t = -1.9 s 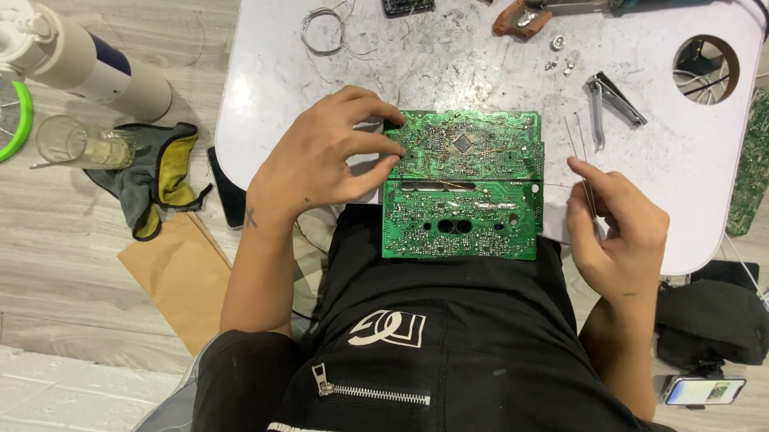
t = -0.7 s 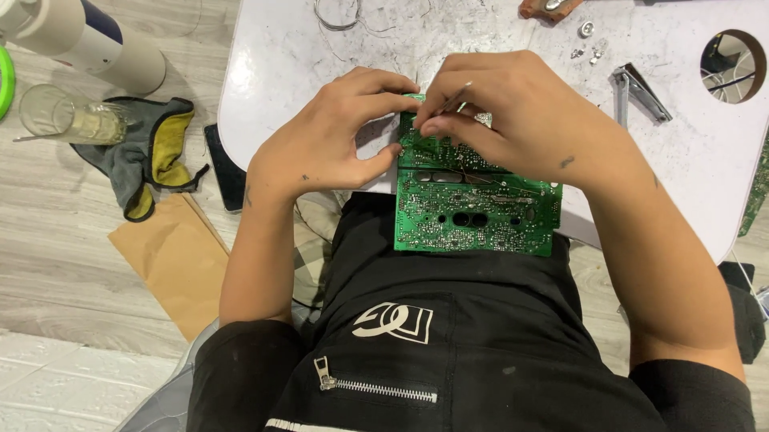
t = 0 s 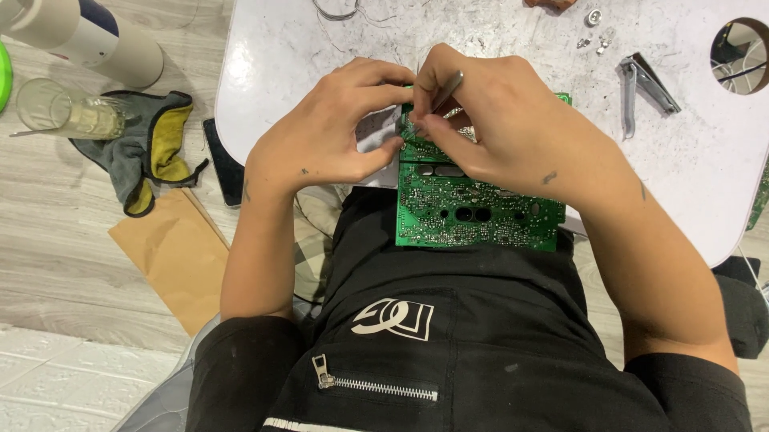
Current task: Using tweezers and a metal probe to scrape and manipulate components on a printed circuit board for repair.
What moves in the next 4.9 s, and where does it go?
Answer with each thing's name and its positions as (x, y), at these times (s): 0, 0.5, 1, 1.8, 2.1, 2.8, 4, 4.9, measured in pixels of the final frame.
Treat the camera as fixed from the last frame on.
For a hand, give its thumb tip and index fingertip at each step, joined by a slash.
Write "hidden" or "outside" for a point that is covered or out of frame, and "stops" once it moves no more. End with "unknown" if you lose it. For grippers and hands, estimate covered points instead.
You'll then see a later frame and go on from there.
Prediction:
metal tweezers: (442, 95) (446, 94) (443, 86) (444, 123) (441, 117) (442, 111) (491, 136) (459, 129)
green printed circuit board: (481, 172) (484, 171) (490, 173) (496, 176) stops
left hand: (393, 145)/(412, 106) (392, 144)/(415, 105) (395, 150)/(412, 116) (391, 150)/(416, 117) (389, 151)/(414, 117) (396, 149)/(415, 122) (407, 151)/(420, 122) (411, 153)/(419, 111)
right hand: (423, 121)/(430, 105) (421, 127)/(429, 106) (440, 114)/(430, 99) (445, 150)/(435, 139) (440, 147)/(429, 132) (421, 146)/(428, 124) (449, 152)/(466, 137) (418, 146)/(448, 136)

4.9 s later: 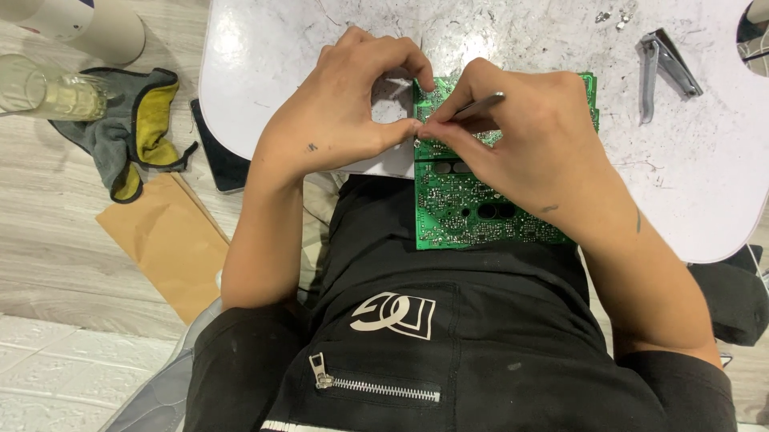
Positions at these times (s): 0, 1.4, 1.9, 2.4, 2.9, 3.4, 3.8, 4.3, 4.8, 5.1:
metal tweezers: (469, 109) (453, 105) (449, 108) (445, 111) (443, 112) (448, 112) (450, 114) (450, 115) (462, 114) (470, 137)
right hand: (423, 128)/(457, 116) (448, 140)/(446, 126) (447, 140)/(448, 130) (451, 139)/(458, 129) (453, 141)/(469, 134) (456, 143)/(463, 136) (468, 143)/(469, 138) (464, 146)/(464, 137) (465, 144)/(444, 138) (467, 161)/(452, 151)

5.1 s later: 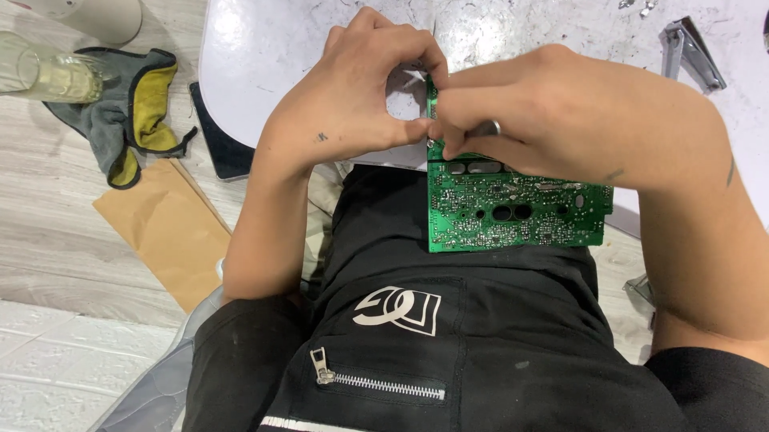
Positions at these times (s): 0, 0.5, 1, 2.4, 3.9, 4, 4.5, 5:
metal tweezers: (481, 130) (550, 129) (582, 70) (514, 95) (509, 109) (509, 108) (505, 116) (499, 113)
left hand: (429, 136)/(434, 86) (421, 131)/(435, 91) (426, 136)/(440, 92) (422, 123)/(440, 91) stops
right hand: (477, 154)/(462, 143) (492, 149)/(501, 147) (507, 107)/(527, 84) (472, 128)/(479, 114) (481, 129)/(471, 127) (477, 133)/(470, 127) (462, 141)/(470, 123) (458, 141)/(458, 125)

